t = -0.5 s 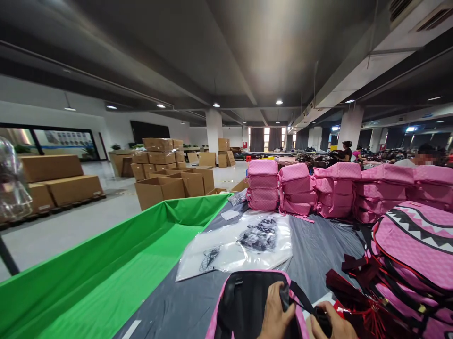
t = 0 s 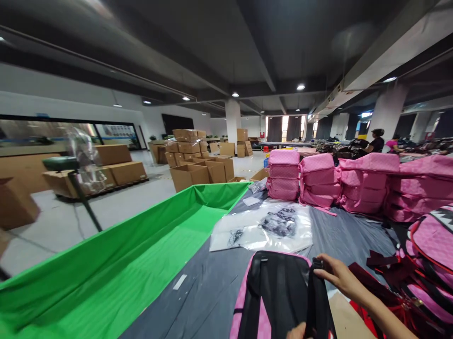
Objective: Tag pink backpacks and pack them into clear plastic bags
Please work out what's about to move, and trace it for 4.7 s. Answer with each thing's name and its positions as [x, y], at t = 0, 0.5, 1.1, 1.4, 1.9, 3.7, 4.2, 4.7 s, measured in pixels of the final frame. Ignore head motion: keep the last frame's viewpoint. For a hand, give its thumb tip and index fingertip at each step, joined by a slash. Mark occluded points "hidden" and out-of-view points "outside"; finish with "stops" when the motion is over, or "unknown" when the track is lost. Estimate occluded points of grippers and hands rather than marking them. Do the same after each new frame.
pink and black backpack: [282, 306] [284, 304] [287, 309] [288, 323] [287, 316] [283, 278] [284, 316] [289, 316]
right hand: [314, 266]/[315, 264] [292, 271]/[292, 256] [296, 279]/[296, 260] [301, 301]/[300, 280] [294, 279]/[294, 275] unknown

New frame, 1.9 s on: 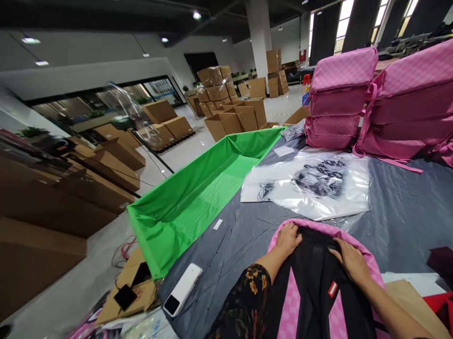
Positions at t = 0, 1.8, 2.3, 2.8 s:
pink and black backpack: [319, 290] [317, 246] [315, 295] [322, 301]
left hand: [300, 236]/[298, 231] [314, 248]/[312, 231] [327, 336]/[321, 327] outside

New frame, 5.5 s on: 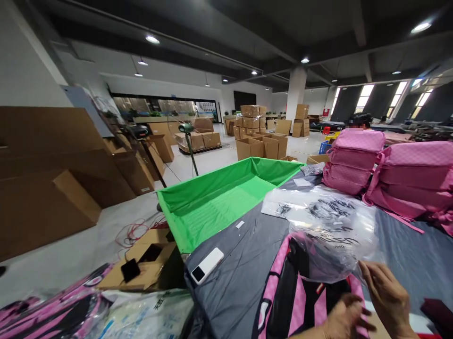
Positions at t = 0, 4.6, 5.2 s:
pink and black backpack: [311, 297] [292, 290] [293, 262]
clear plastic bag: [333, 240] [293, 307] [292, 280]
left hand: [362, 311]/[362, 299] [255, 321]/[252, 336] outside
right hand: [358, 268]/[354, 266] outside outside

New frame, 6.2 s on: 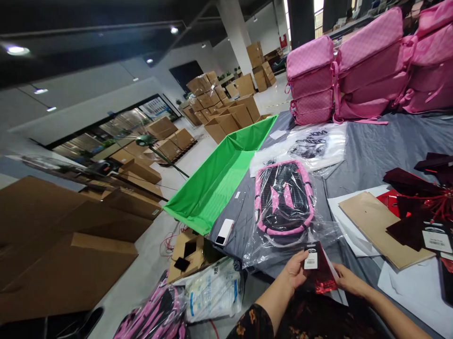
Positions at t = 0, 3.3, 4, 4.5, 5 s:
clear plastic bag: [283, 209] [294, 213] [296, 226] [299, 223] [299, 225]
left hand: [311, 251]/[312, 253] [257, 259]/[255, 252] [249, 281]/[252, 284] [251, 254]/[255, 264] [248, 257]/[254, 260]
right hand: [323, 278]/[322, 278] [350, 256]/[358, 261] [381, 294]/[388, 296] unknown

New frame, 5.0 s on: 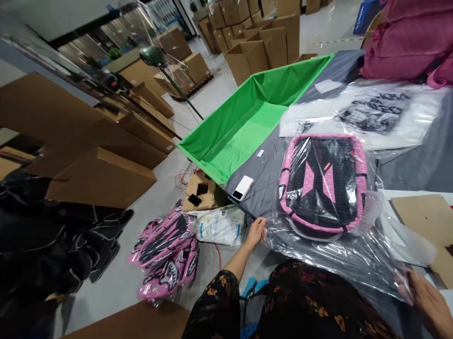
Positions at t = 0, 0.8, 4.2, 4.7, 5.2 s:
clear plastic bag: [326, 205] [323, 196] [324, 193] stops
left hand: [265, 219]/[268, 222] [266, 218]/[272, 224] [311, 224]/[308, 227] [309, 219]/[307, 223] [312, 219]/[311, 222]

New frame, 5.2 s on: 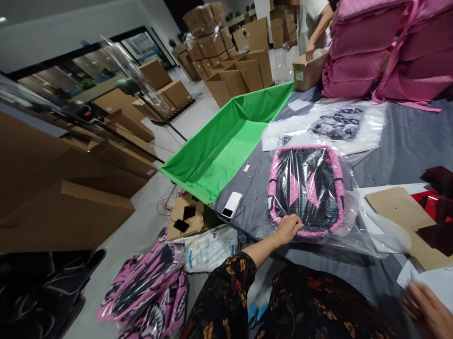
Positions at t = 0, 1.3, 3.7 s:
left hand: [301, 225]/[300, 229] [299, 243]/[294, 231] [281, 219]/[280, 224]

